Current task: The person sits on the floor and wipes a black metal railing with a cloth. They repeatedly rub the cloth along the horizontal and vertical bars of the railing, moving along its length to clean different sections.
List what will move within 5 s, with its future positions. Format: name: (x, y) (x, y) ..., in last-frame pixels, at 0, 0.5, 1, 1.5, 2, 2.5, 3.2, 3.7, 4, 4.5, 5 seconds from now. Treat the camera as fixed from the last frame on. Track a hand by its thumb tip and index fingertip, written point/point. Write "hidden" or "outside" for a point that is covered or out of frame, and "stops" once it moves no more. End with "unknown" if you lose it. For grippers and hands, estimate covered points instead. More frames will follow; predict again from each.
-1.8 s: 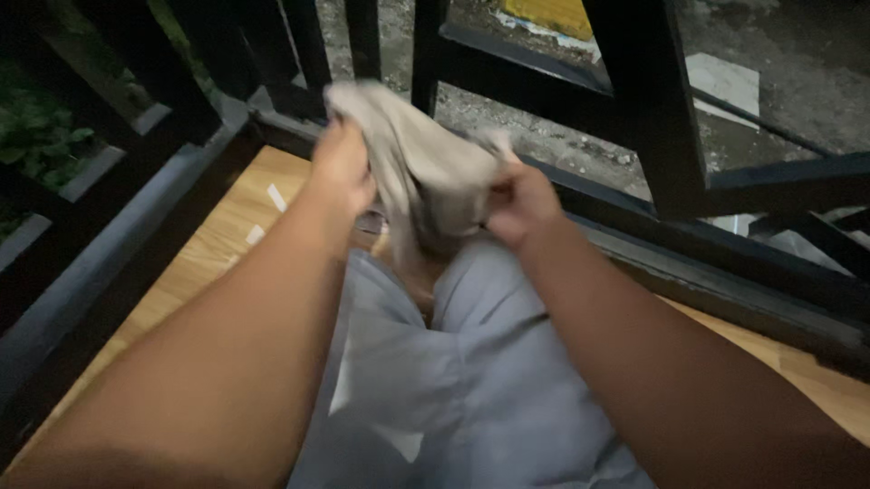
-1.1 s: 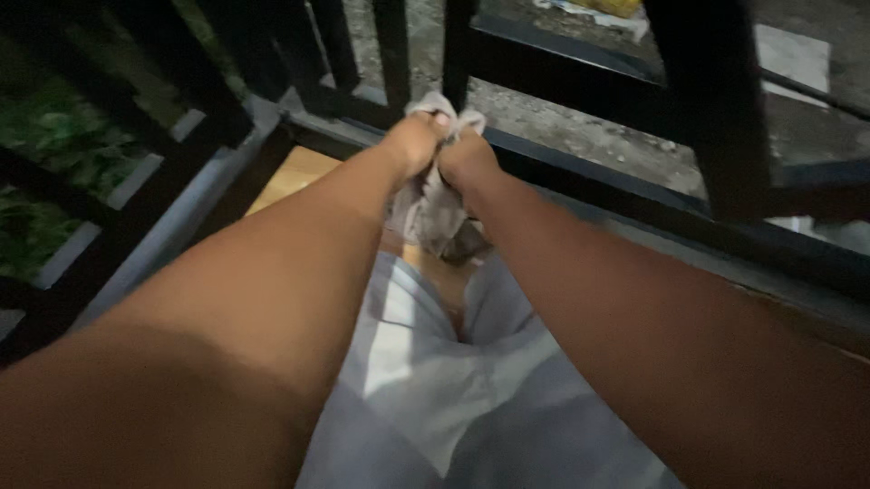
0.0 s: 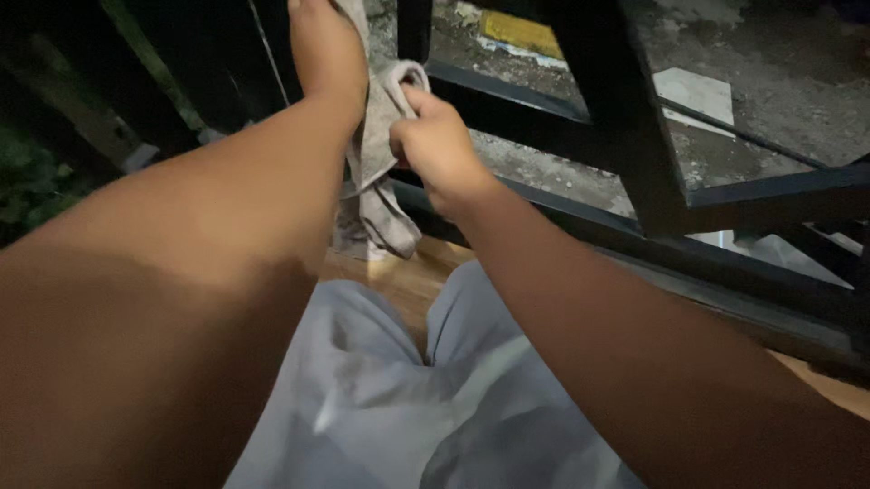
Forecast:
light grey cloth towel: (378, 143) (378, 223) (392, 229) (403, 208) (375, 184) (369, 210) (387, 213) (394, 198) (383, 195) (401, 201) (395, 216)
left hand: outside/(331, 2) (352, 146)/(344, 133) (407, 168)/(394, 156) (379, 117)/(369, 112) (357, 100)/(357, 99) (366, 170)/(357, 157) (367, 188)/(373, 177) (376, 178)/(377, 147) (375, 183)/(380, 151) (380, 186)/(390, 160) (399, 165)/(406, 157)
right hand: (392, 139)/(372, 100) (404, 247)/(393, 235) (418, 236)/(409, 220) (412, 241)/(404, 226) (351, 101)/(356, 87) (374, 201)/(381, 192) (370, 167)/(370, 172) (391, 172)/(389, 175) (372, 162)/(372, 166) (427, 208)/(430, 186) (411, 184)/(413, 175)

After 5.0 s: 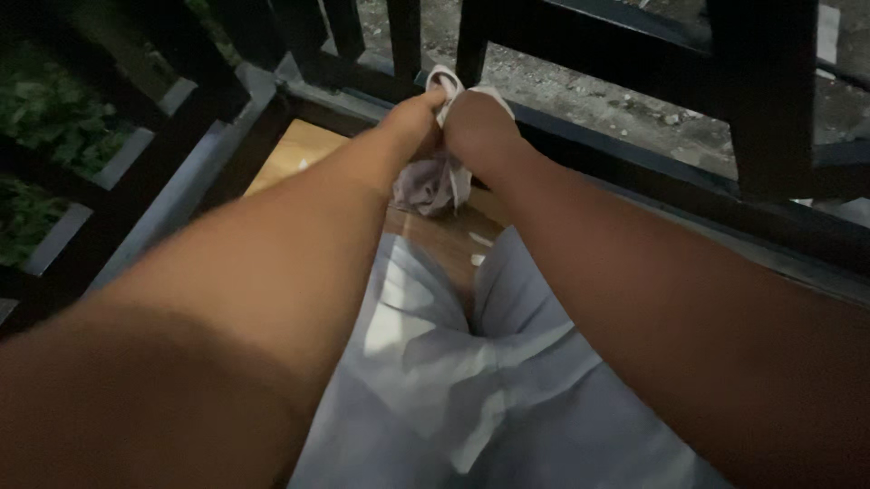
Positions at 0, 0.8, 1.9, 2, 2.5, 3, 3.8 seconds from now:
light grey cloth towel: (435, 166) (394, 146) (402, 138) (400, 136) (409, 154) (412, 157) (396, 127)
left hand: (444, 107)/(450, 98) (382, 107)/(383, 73) (371, 101)/(364, 18) (378, 101)/(366, 20) (397, 129)/(380, 62) (408, 109)/(398, 79) outside
right hand: (456, 129)/(458, 119) (420, 156)/(407, 125) (444, 157)/(445, 123) (444, 155)/(447, 120) (448, 166)/(444, 137) (453, 168)/(454, 136) outside

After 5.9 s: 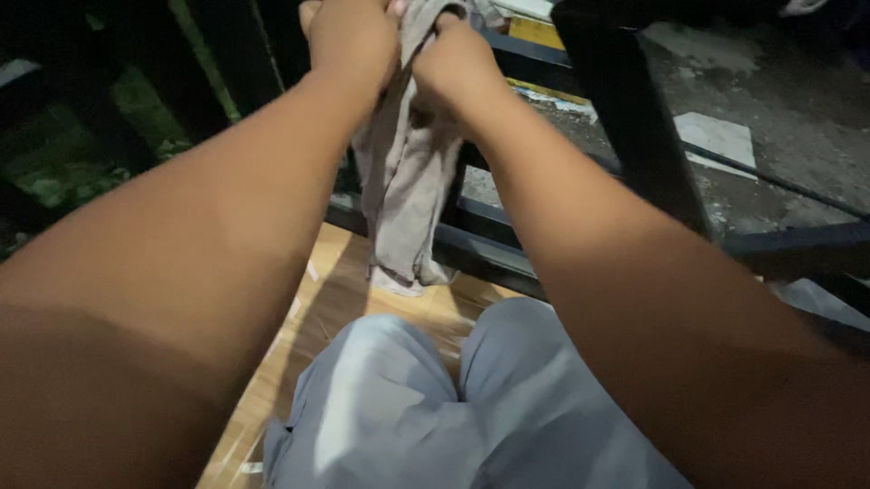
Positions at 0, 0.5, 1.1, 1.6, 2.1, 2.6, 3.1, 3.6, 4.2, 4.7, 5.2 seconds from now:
light grey cloth towel: (408, 156) (433, 139) (488, 180) (519, 190) (522, 192) (538, 186) (542, 186) (593, 159) (622, 194) (636, 156) (683, 164)
right hand: (430, 67)/(431, 20) (444, 61)/(462, 9) (520, 104)/(553, 25) (561, 148)/(577, 78) (562, 127)/(578, 71) (608, 140)/(597, 101) (617, 151)/(609, 99) (699, 133)/(701, 81) (684, 181)/(688, 149) (732, 76)/(718, 10) (797, 75)/(784, 6)

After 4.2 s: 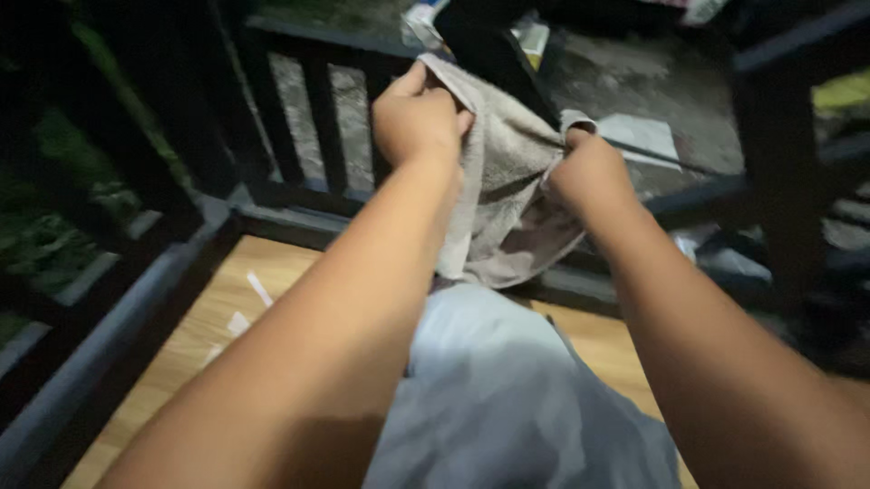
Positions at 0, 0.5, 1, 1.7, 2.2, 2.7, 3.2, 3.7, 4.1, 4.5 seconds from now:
light grey cloth towel: (506, 177) (501, 140) (535, 143) (567, 207) (551, 207) (574, 238) (350, 177) (289, 158) (298, 192) (280, 204)
left hand: (444, 87)/(434, 55) outside outside (572, 199)/(571, 156) (531, 203)/(513, 168) (548, 229)/(550, 195) (248, 84)/(256, 68) outside/(259, 5) (255, 123)/(259, 133) (210, 122)/(223, 125)
right hand: (552, 163)/(553, 138) (544, 71)/(527, 25) (588, 69)/(571, 21) (588, 224)/(590, 202) (580, 198)/(568, 173) (599, 253)/(589, 229) (383, 168)/(359, 128) (248, 37)/outside (262, 139)/(270, 108) (317, 234)/(313, 201)

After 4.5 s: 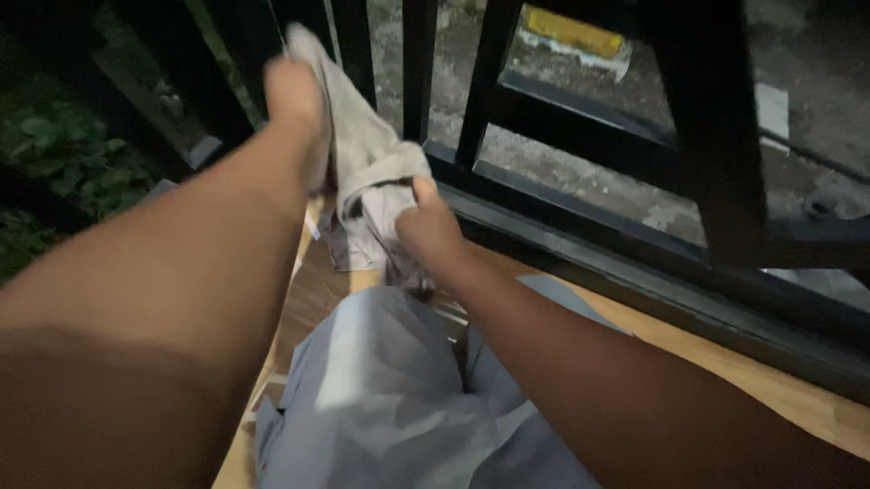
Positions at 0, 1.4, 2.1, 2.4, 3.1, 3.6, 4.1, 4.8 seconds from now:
light grey cloth towel: (364, 166) (384, 197) (380, 199) (383, 197) (380, 201) (376, 203) (387, 202) (344, 140)
left hand: (297, 58)/(309, 61) (363, 114)/(361, 99) (339, 162)/(334, 143) (349, 138)/(351, 108) (346, 152)/(348, 120) (340, 142)/(343, 124) (369, 156)/(380, 128) (291, 47)/(276, 9)
right hand: (405, 210)/(403, 169) (425, 229)/(436, 193) (424, 236)/(439, 190) (426, 237)/(438, 189) (427, 243)/(438, 196) (423, 240)/(434, 193) (428, 234)/(434, 188) (397, 202)/(407, 153)

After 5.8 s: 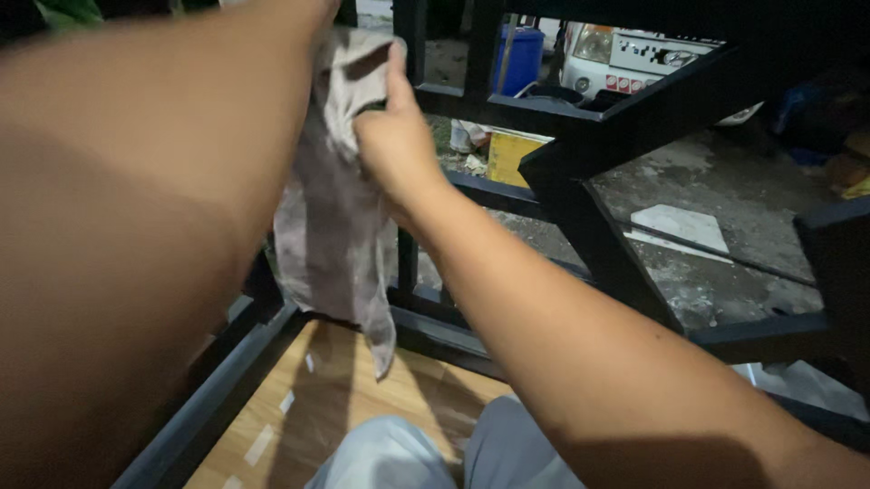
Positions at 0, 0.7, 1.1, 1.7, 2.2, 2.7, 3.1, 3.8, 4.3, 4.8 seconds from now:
light grey cloth towel: (337, 190) (353, 329) (356, 324) (404, 354) (389, 324) (392, 293) (400, 304) (411, 291) (407, 306) (453, 365)
right hand: (364, 140)/(393, 66) (394, 355)/(403, 298) (377, 346)/(395, 288) (469, 335)/(479, 291) (479, 333)/(538, 283) (542, 235)/(485, 246) (513, 284)/(482, 264) (539, 215)/(512, 221) (541, 238)/(543, 222) (552, 281)/(530, 269)

